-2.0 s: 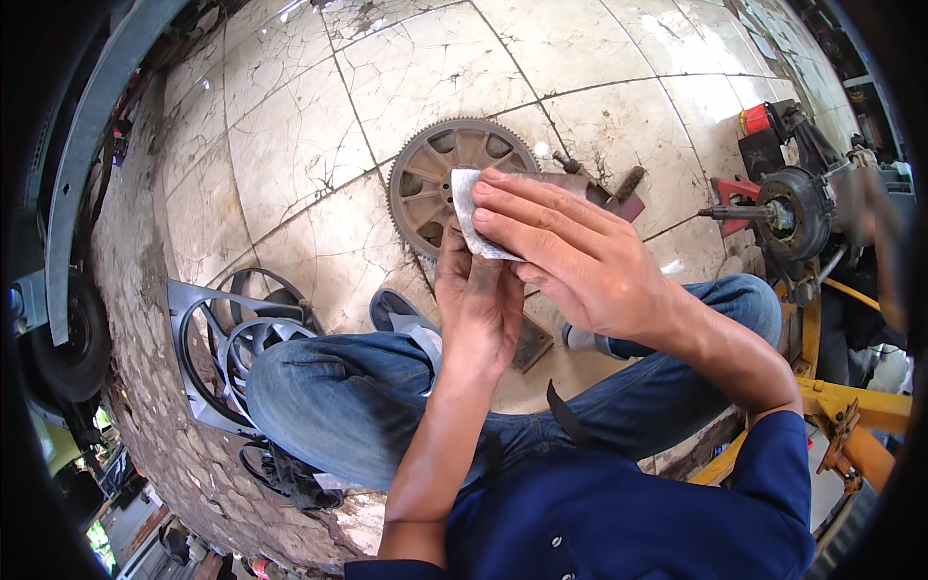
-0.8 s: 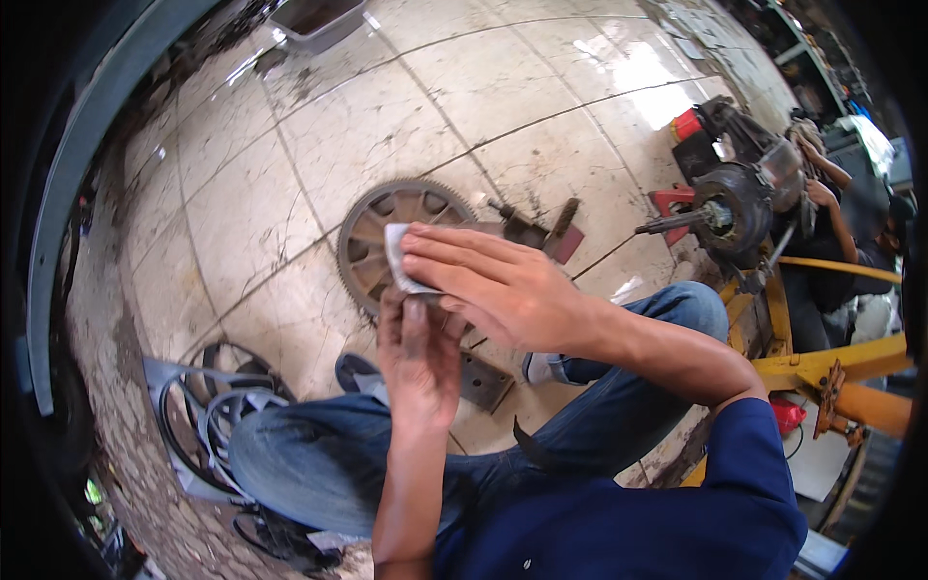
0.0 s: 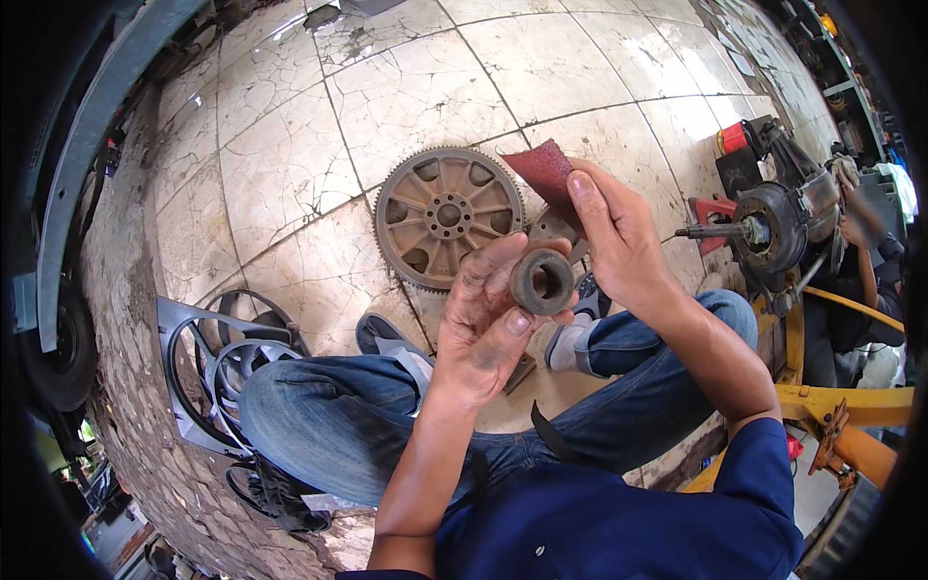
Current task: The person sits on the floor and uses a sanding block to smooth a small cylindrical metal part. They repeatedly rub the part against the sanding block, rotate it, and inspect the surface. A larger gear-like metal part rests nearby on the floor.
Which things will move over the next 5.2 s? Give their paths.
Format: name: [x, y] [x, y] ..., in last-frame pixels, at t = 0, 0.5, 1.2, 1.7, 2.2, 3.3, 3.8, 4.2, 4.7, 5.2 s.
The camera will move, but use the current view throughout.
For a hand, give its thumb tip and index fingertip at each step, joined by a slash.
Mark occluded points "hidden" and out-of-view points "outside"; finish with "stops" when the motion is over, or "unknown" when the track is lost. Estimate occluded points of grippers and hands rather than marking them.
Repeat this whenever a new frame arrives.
red sandpaper with white backing: [548, 177] [554, 184] [483, 213] [479, 225] [519, 150] [487, 165] [488, 198] [479, 208] [482, 207] [488, 215]
small cylindrical metal bushing: [542, 281] [534, 267] [496, 258] [467, 261] [487, 180] [486, 208] [491, 236] [469, 240] [469, 242] [491, 260]
left hand: [517, 325]/[511, 232] [542, 304]/[498, 214] [508, 274]/[485, 256] [471, 266]/[452, 251] [512, 184]/[484, 173] [507, 227]/[488, 196] [512, 251]/[490, 226] [491, 254]/[467, 229] [492, 255]/[470, 230] [515, 259]/[497, 229]
right hand: [570, 176]/[543, 171] [575, 179]/[545, 175] [522, 268]/[489, 224] [503, 275]/[459, 228] [532, 167]/[507, 122] [512, 198]/[489, 162] [515, 226]/[484, 193] [501, 245]/[478, 206] [505, 244]/[485, 209] [515, 239]/[489, 220]

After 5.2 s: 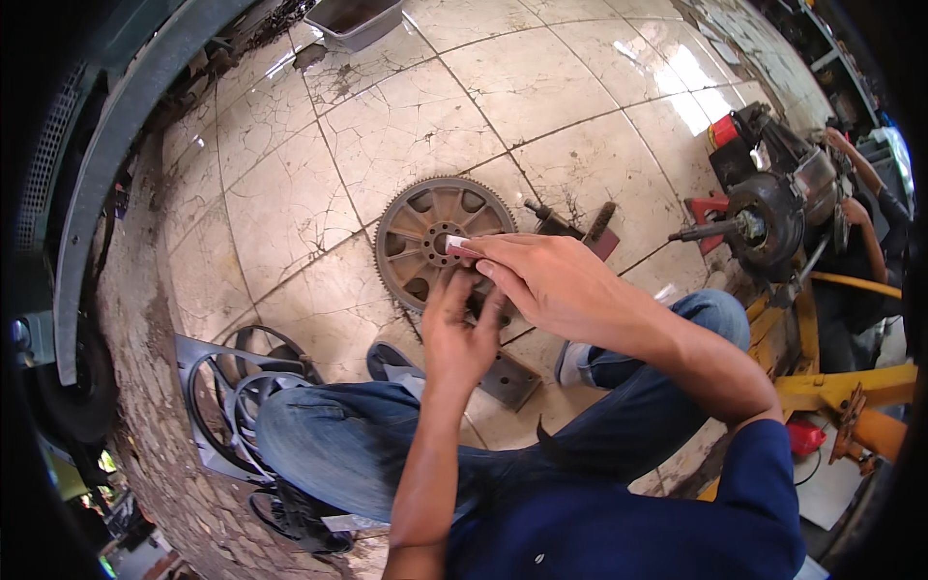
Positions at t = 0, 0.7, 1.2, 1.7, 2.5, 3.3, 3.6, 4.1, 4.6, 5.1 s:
red sandpaper with white backing: [463, 248] [471, 245] [467, 247] [471, 233] [497, 238] [508, 256] stops
small cylindrical metal bushing: [476, 287] [491, 272] [478, 280] [483, 278] [489, 280] [485, 284] [489, 287] [486, 284] [490, 283] [498, 288]
left hand: [498, 285]/[479, 258] [501, 292]/[491, 274] [485, 292]/[480, 276] [499, 282]/[476, 269] [504, 286]/[483, 274] [497, 291]/[479, 278] [502, 295]/[485, 284] stops
right hand: [488, 268]/[464, 252] [503, 270]/[471, 244] [501, 285]/[466, 252] [525, 277]/[469, 238] [523, 284]/[493, 239] [526, 297]/[497, 250] [534, 299]/[504, 254] [533, 294]/[500, 253] [528, 292]/[514, 259] [529, 290]/[515, 258]

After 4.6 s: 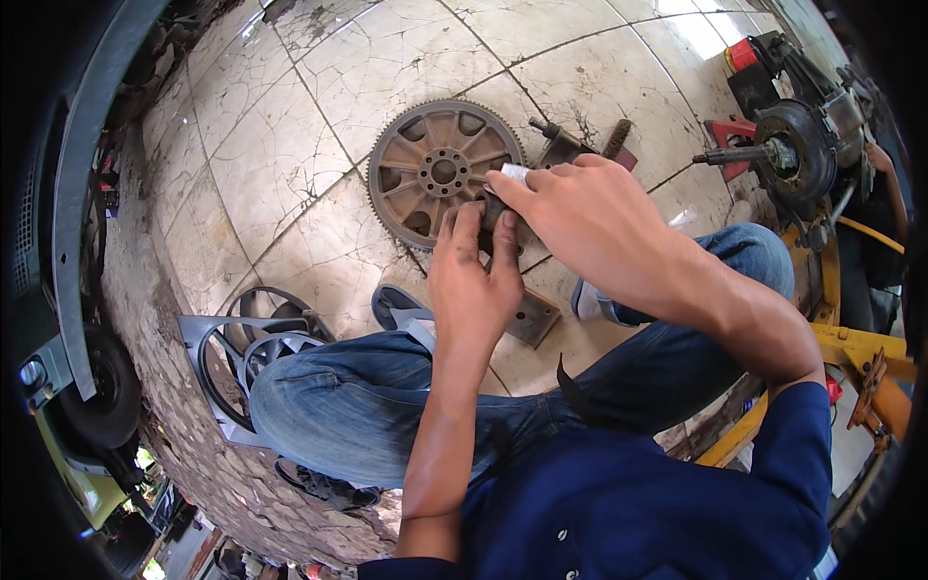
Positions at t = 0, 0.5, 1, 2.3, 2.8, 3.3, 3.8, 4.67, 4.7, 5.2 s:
red sandpaper with white backing: [516, 175] [516, 174] [505, 166] [498, 169] [502, 165] [495, 169] [514, 173] [525, 184] [527, 185] [510, 174]
small cylindrical metal bushing: [493, 212] [503, 218] [502, 211] [487, 213] [493, 207] [490, 215] [494, 218] [505, 242] [508, 241] [499, 221]
left hand: [511, 220]/[490, 211] [515, 219]/[490, 210] [522, 223]/[500, 208] [510, 216]/[485, 201] [514, 218]/[494, 208] [509, 217]/[486, 207] [514, 227]/[489, 216] [525, 244]/[505, 227] [527, 245]/[508, 227] [515, 228]/[493, 218]
right hand: [539, 220]/[518, 182] [540, 218]/[519, 181] [541, 206]/[509, 166] [539, 208]/[493, 172] [551, 193]/[502, 162] [542, 212]/[493, 174] [540, 226]/[498, 179] [531, 240]/[497, 189] [532, 239]/[498, 188] [531, 221]/[493, 175]

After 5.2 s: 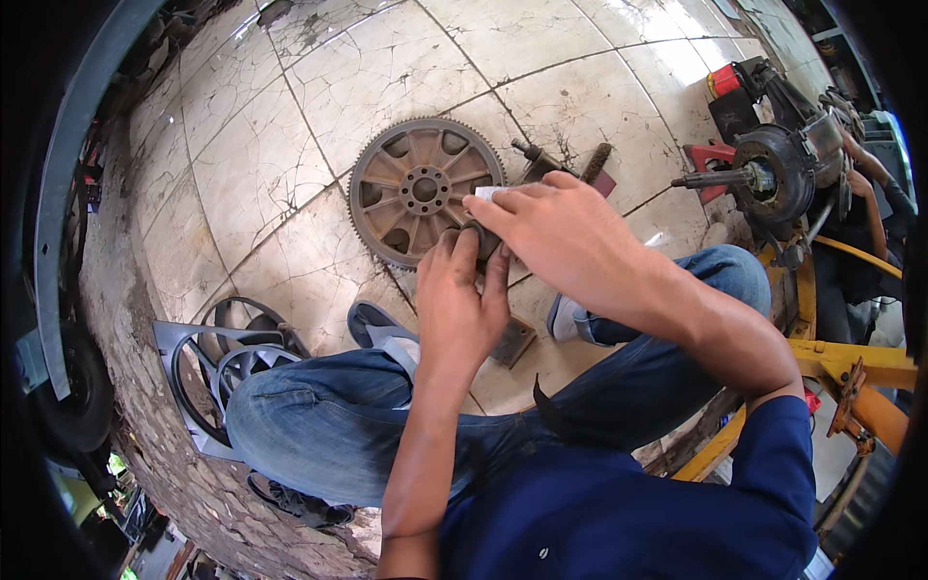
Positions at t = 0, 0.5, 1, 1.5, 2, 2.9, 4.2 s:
red sandpaper with white backing: [494, 194] [488, 192] [481, 155] [475, 177] [493, 193] [483, 188] [499, 140]
left hand: [497, 248]/[476, 237] [492, 240]/[476, 238] [514, 250]/[493, 230] [480, 241]/[449, 214] [477, 246]/[460, 221] [490, 242]/[469, 226] [495, 240]/[471, 223]
right hand: [513, 242]/[478, 195] [520, 237]/[476, 194] [540, 199]/[490, 150] [499, 241]/[459, 196] [509, 245]/[472, 205] [508, 235]/[472, 192] [557, 184]/[514, 137]

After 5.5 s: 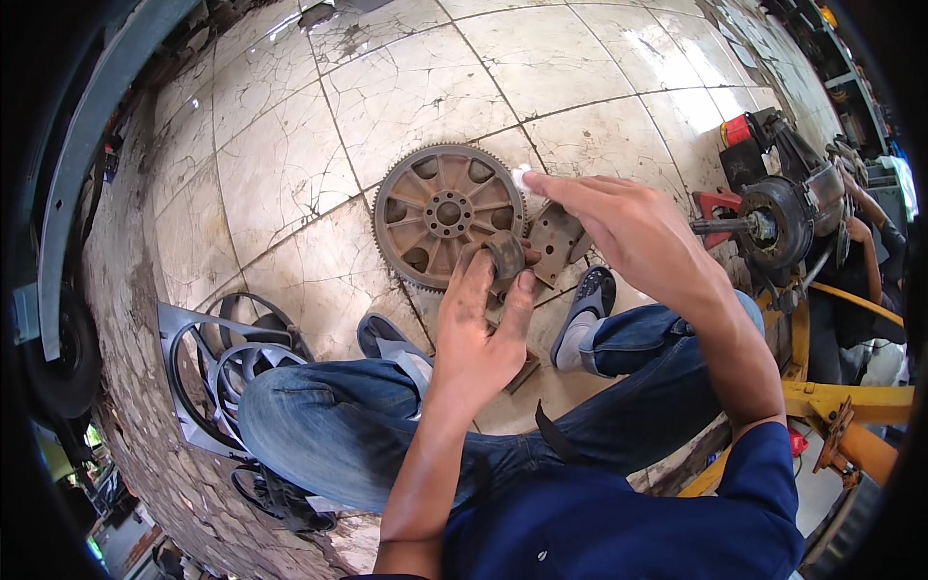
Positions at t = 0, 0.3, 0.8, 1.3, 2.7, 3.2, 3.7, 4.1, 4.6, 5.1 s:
red sandpaper with white backing: [525, 180] [506, 210] [530, 216] [543, 183] [523, 179] [548, 199] [475, 233] [478, 223] stops
small cylindrical metal bushing: [503, 255] [500, 263] [502, 263] [488, 257] [485, 257] [490, 255] [476, 268] [470, 261] [476, 251] [465, 252]
left hand: [531, 275]/[513, 254] [525, 269]/[504, 253] [522, 264]/[501, 261] [513, 270]/[500, 246] [511, 278]/[483, 264] [516, 273]/[464, 230] [501, 274]/[451, 237] [485, 263]/[460, 230] [480, 264]/[445, 233] [469, 259]/[442, 228]
right hand: [586, 219]/[534, 175] [554, 261]/[496, 225] [556, 277]/[515, 233] [589, 232]/[554, 179] [573, 222]/[536, 174] [569, 206]/[548, 176] [519, 299]/[478, 247] [528, 267]/[475, 220] [524, 270]/[471, 212] [519, 266]/[470, 206]

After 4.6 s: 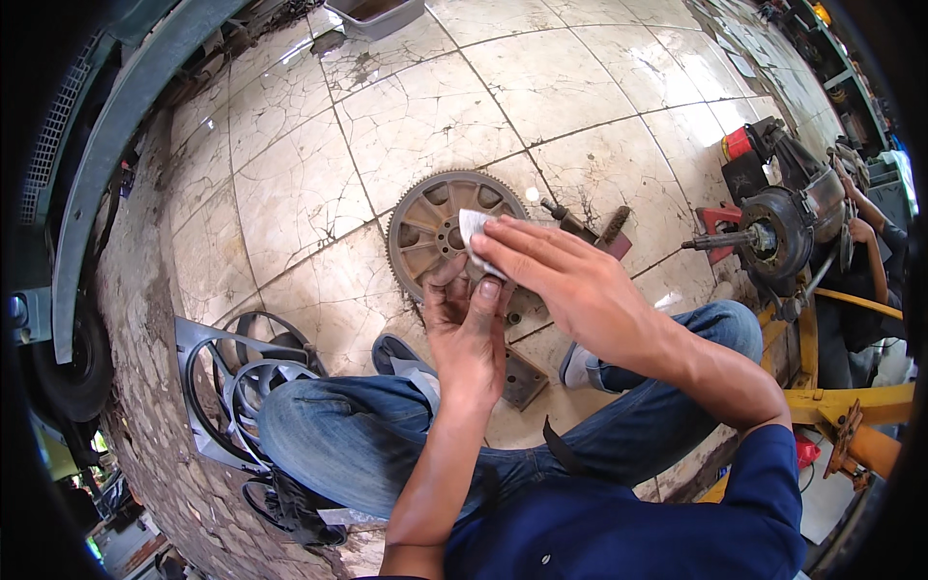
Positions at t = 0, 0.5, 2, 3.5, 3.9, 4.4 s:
red sandpaper with white backing: [483, 242] [480, 247] [545, 213] [491, 241] stops
small cylindrical metal bushing: [483, 273] [473, 274] [507, 274] [504, 273] [498, 272] [487, 270]
left hand: [486, 285]/[455, 257] [477, 280]/[451, 252] [522, 301]/[466, 245] [519, 287]/[487, 251] [506, 279]/[474, 248] [503, 280]/[466, 245]
right hand: [526, 290]/[477, 238] [522, 286]/[477, 232] [559, 241]/[532, 183] [523, 281]/[500, 230] [521, 281]/[498, 233] [517, 272]/[490, 225]

